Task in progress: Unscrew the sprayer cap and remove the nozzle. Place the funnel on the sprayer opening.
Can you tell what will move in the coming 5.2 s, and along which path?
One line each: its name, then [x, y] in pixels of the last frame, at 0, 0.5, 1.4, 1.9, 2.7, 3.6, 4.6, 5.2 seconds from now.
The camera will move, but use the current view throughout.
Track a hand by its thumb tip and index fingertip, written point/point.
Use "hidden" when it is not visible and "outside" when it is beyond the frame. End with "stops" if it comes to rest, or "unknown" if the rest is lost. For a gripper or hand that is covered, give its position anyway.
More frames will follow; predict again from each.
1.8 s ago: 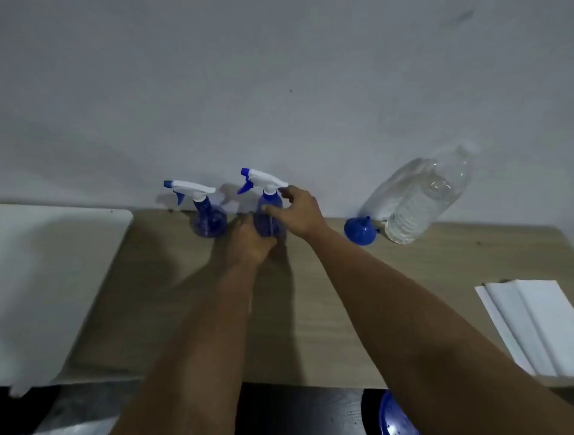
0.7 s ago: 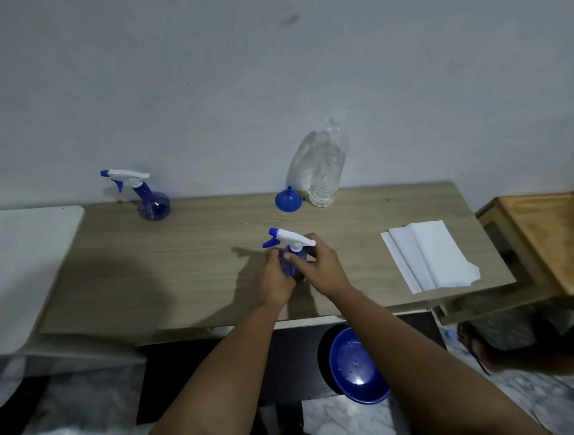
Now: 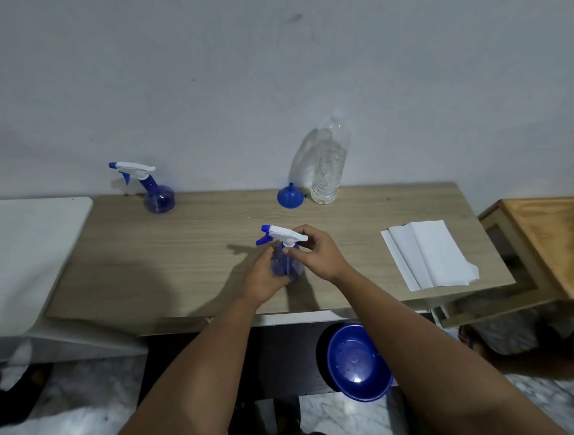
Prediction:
white and blue trigger nozzle: [283, 236] [286, 239] [286, 246] [284, 244] [284, 244] [332, 207] [320, 266] [320, 266]
blue plastic funnel: [291, 196] [291, 196] [291, 196] [291, 196] [291, 196] [291, 196] [291, 196] [284, 210]
left hand: [294, 280]/[287, 253] [293, 275]/[293, 255] [284, 277]/[287, 266] [287, 273]/[288, 264] [280, 276]/[287, 268] [296, 277]/[289, 258] [296, 270]/[287, 248] [297, 263]/[285, 248]
right hand: [287, 250]/[288, 240] [284, 256]/[291, 250] [288, 264]/[287, 248] [287, 259]/[287, 247] [286, 258]/[289, 245] [332, 224]/[343, 235] [309, 207]/[316, 198] [290, 213]/[291, 196]

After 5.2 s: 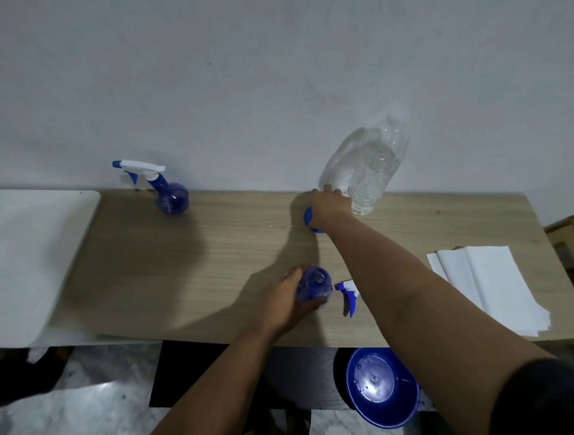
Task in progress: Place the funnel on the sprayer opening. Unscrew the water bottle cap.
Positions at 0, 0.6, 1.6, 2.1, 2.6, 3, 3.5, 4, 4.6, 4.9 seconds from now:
blue plastic funnel: [311, 218] [319, 230] [335, 259] [329, 266] stops
large clear water bottle: [377, 168] [377, 168] [377, 168] [377, 168] [377, 168] [377, 168] [382, 177] [416, 233] [416, 247] [416, 246]
small white bottle cap: [397, 116] [397, 116] [397, 116] [397, 116] [397, 116] [397, 116] [411, 127] [459, 184] [470, 208] [471, 208]
left hand: [328, 298]/[312, 274] [333, 300]/[318, 271] [327, 303]/[322, 288] [329, 306]/[322, 289] [323, 314]/[319, 290] [317, 198]/[302, 173] [414, 172]/[388, 134] [469, 235]/[431, 183] [465, 255]/[439, 206] [462, 255]/[438, 205]
right hand: [319, 225]/[322, 203] [322, 242]/[323, 223] [326, 289]/[336, 231] [320, 290]/[335, 241] [324, 272]/[336, 232] [420, 144]/[424, 138] [403, 135]/[412, 126] [446, 193]/[457, 179] [456, 217]/[461, 202] [451, 218]/[465, 208]

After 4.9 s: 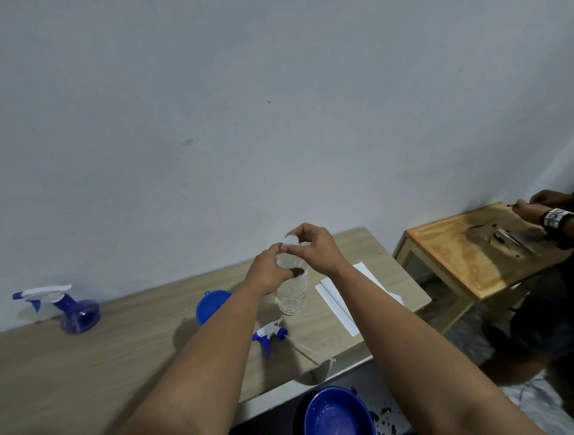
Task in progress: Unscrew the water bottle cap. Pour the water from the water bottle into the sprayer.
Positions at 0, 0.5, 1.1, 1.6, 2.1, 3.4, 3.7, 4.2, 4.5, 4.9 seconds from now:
large clear water bottle: [291, 279] [290, 279] [291, 276] [291, 275] [288, 274] [283, 288] [279, 310] [285, 340] [290, 346] [289, 341]
small white bottle cap: [291, 240] [288, 240] [325, 295] [314, 324] [314, 324] [314, 324] hidden hidden hidden hidden
left hand: [303, 270]/[285, 246] [302, 270]/[284, 247] [303, 268]/[284, 246] [305, 271]/[281, 241] [251, 298]/[222, 257] [231, 344]/[207, 298] [225, 350]/[202, 303] [228, 337]/[205, 306] [232, 332]/[208, 305] [233, 331]/[212, 306]
right hand: [282, 249]/[290, 241] [280, 249]/[288, 237] [321, 300]/[324, 294] [307, 302]/[319, 287] [275, 280]/[295, 261] [270, 283]/[290, 265] [260, 301]/[287, 279] [263, 332]/[274, 295] [268, 337]/[273, 307] [264, 336]/[262, 308]

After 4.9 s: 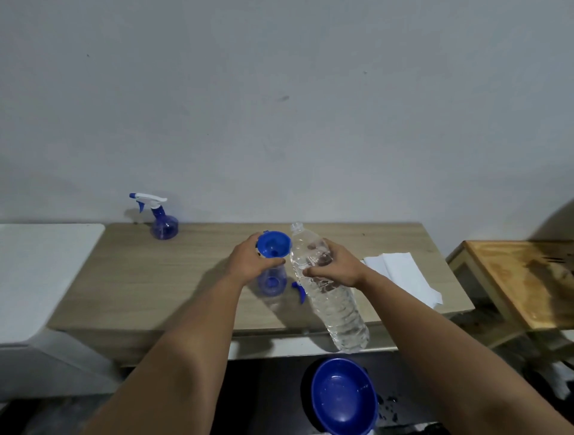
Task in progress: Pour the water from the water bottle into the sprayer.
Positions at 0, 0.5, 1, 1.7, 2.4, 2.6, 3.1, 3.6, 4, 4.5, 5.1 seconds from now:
large clear water bottle: [328, 289] [333, 291] [338, 295] [340, 293] [341, 294] [341, 295] [344, 296] [344, 298] [343, 295] [336, 265] [330, 226]
right hand: [310, 276]/[312, 254] [310, 276]/[309, 257] [308, 284]/[307, 264] [309, 279]/[308, 266] [309, 277]/[310, 268] [308, 278]/[309, 270] [309, 283]/[312, 273] [310, 285]/[313, 273] [310, 282]/[311, 269] [318, 253]/[327, 230] [320, 217]/[340, 201]

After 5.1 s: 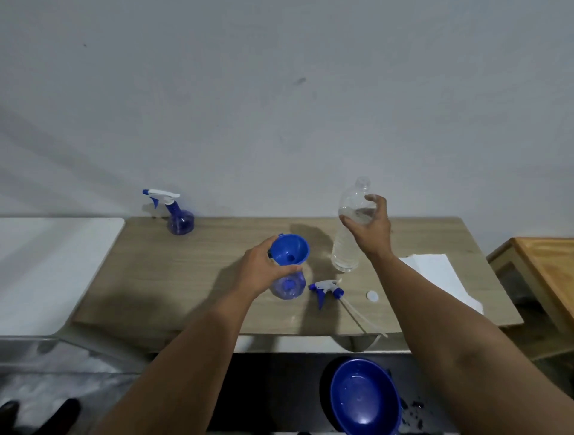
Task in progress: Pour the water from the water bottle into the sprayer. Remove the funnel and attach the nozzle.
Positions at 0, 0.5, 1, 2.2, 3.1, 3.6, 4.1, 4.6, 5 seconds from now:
blue translucent spray bottle body: [288, 283] [291, 281] [288, 281] [280, 276] [270, 274] [277, 278] [279, 279] [280, 280] [280, 284]
white and blue trigger nozzle: [325, 289] [325, 289] [325, 289] [325, 289] [325, 289] [321, 286] [312, 269] [288, 187] [276, 251]
blue plastic funnel: [289, 250] [291, 250] [291, 250] [302, 227] [305, 259] [311, 266] stops
left hand: [304, 271]/[284, 239] [304, 271]/[286, 236] [300, 285]/[276, 249] [288, 278]/[284, 266] [279, 278]/[280, 260] [287, 278]/[287, 269] [289, 282]/[289, 264] [288, 284]/[287, 271] [287, 286]/[286, 269]
right hand: [341, 218]/[364, 199] [329, 231]/[361, 208] [346, 274]/[354, 267] [296, 240]/[312, 217] [294, 265]/[315, 260] [333, 289]/[348, 287] [319, 277]/[328, 285] [291, 202]/[301, 199] [281, 264]/[285, 254]

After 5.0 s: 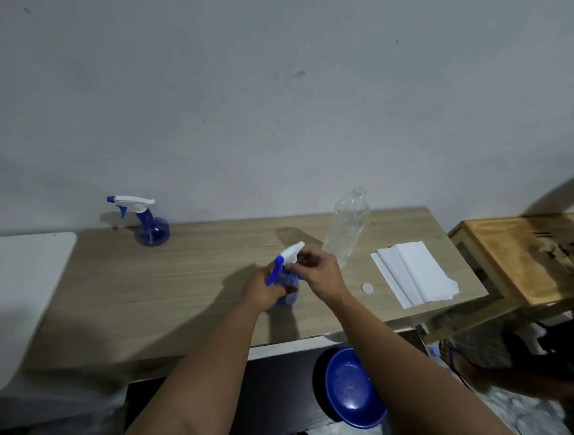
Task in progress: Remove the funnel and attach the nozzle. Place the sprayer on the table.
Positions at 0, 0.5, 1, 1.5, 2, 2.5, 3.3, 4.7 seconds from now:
blue translucent spray bottle body: [286, 289] [287, 289] [285, 289] [288, 292] [287, 291] [289, 294] [299, 295] [255, 382]
white and blue trigger nozzle: [287, 257] [286, 261] [291, 261] [306, 258] [305, 258] [309, 257] [314, 260] [201, 338]
left hand: [294, 290]/[289, 272] [297, 289]/[288, 275] [284, 293]/[285, 282] [294, 294]/[289, 281] [295, 293]/[285, 278] [292, 298]/[285, 281] [311, 299]/[300, 286] [169, 346]/[140, 326]
right hand: [290, 268]/[292, 257] [288, 273]/[286, 263] [279, 276]/[287, 257] [288, 279]/[296, 268] [292, 277]/[291, 268] [289, 279]/[290, 268] [291, 279]/[301, 261] [196, 348]/[208, 350]

